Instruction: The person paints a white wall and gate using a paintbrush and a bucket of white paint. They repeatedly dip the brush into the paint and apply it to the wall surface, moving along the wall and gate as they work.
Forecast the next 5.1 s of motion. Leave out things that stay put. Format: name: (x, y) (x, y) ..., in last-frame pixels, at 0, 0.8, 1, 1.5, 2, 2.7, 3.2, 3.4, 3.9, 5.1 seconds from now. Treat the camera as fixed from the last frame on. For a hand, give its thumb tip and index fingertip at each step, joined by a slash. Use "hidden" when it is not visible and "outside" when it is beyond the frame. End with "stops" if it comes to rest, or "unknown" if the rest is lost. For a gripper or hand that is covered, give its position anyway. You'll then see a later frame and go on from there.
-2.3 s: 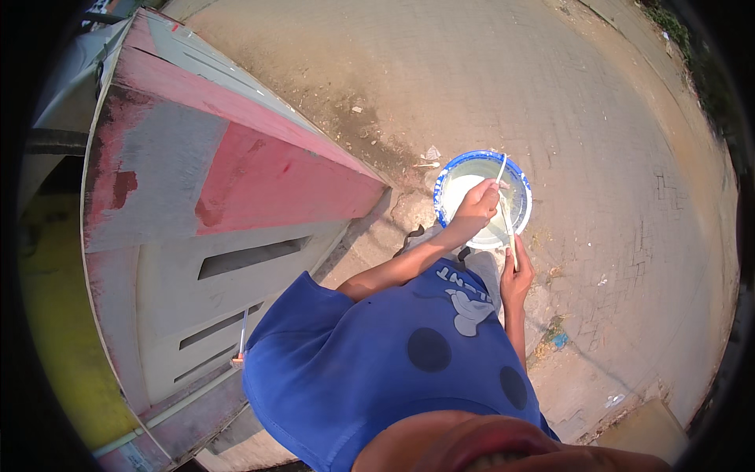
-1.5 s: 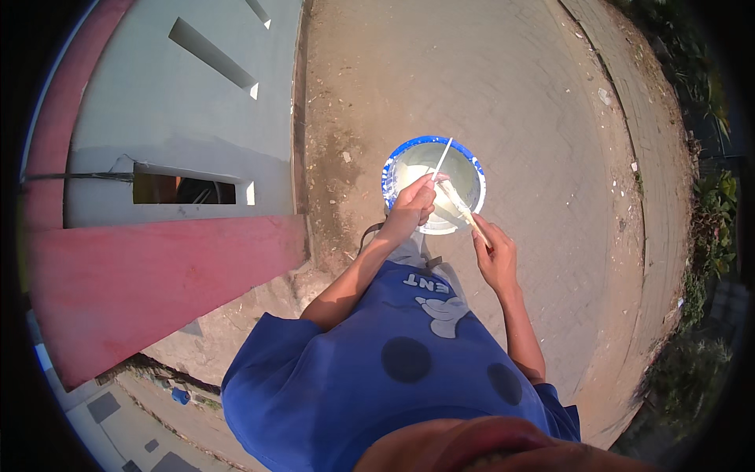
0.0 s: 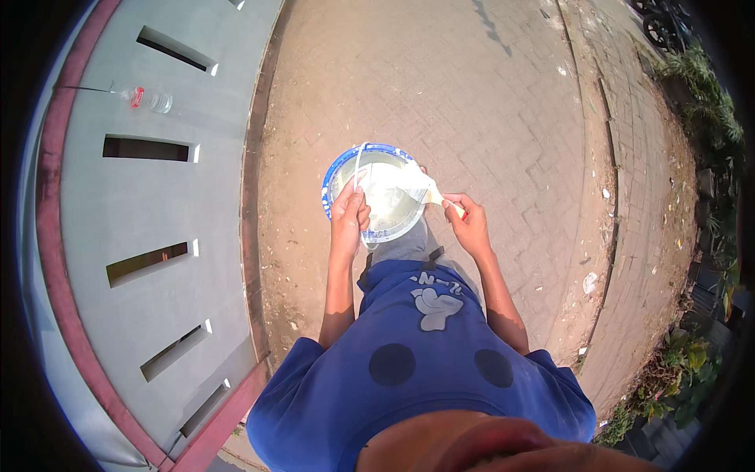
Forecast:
blue-rimmed paint bucket: (374, 194) outside outside outside outside outside outside hidden hidden hidden
yellow-handled paintbrush: (429, 191) outside outside outside outside outside outside outside outside outside
left hand: (360, 188)/(365, 172) outside outside outside outside outside unknown
right hand: (445, 204)/(443, 199) outside outside outside outside outside outside outside outside outside

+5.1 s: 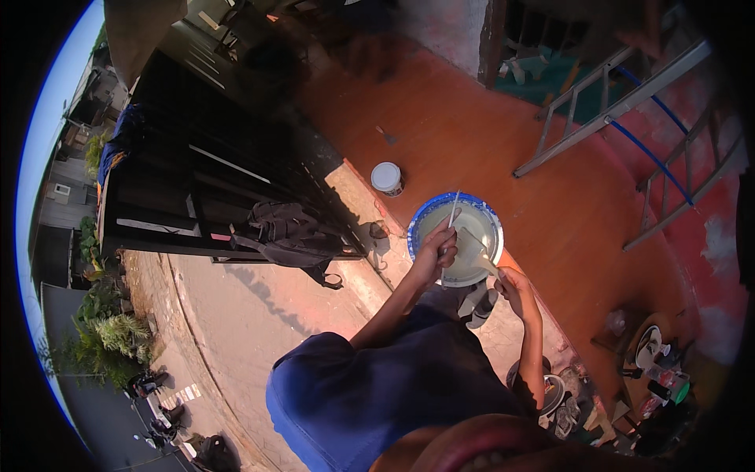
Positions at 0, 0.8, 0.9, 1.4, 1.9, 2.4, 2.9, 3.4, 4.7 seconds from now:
blue-rimmed paint bucket: (455, 240) (436, 62) (428, 53) (377, 41) (325, 47) (299, 54) (300, 56) (295, 64) (330, 94)
yellow-handled paintbrush: (484, 261) (468, 76) (457, 60) (401, 40) (347, 37) (314, 49) (306, 51) (296, 57) (311, 89)
left hand: (449, 232)/(457, 215) (435, 56)/(430, 55) (425, 47)/(419, 47) (371, 37)/(364, 42) (323, 39)/(318, 46) (295, 51)/(290, 62) (293, 55)/(288, 68) (288, 62)/(283, 77) (327, 90)/(324, 111)
right hand: (502, 272)/(495, 284) (488, 83)/(480, 74) (476, 66)/(467, 59) (419, 35)/(408, 34) (362, 31)/(352, 33) (326, 36)/(321, 41) (314, 39)/(312, 45) (304, 45)/(300, 51) (314, 72)/(317, 83)

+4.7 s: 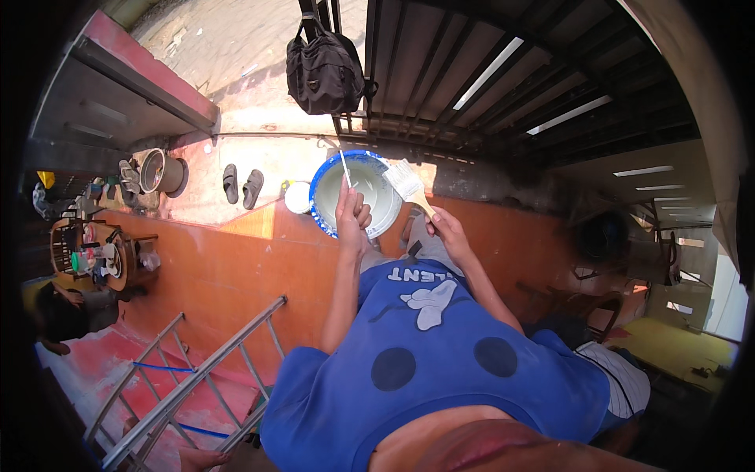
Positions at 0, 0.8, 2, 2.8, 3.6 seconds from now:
blue-rimmed paint bucket: (355, 195) (305, 213) (298, 184) (316, 163) (315, 164)
yellow-handled paintbrush: (414, 194) (410, 52) (434, 84) (397, 77) (408, 25)
left hand: (352, 192)/(348, 174) (280, 232)/(270, 226) (266, 195)/(259, 191) (281, 172)/(276, 165) (280, 173)/(276, 165)
right hand: (432, 216)/(422, 208) (412, 65)/(412, 62) (431, 96)/(430, 92) (405, 91)/(403, 84) (421, 21)/(415, 21)

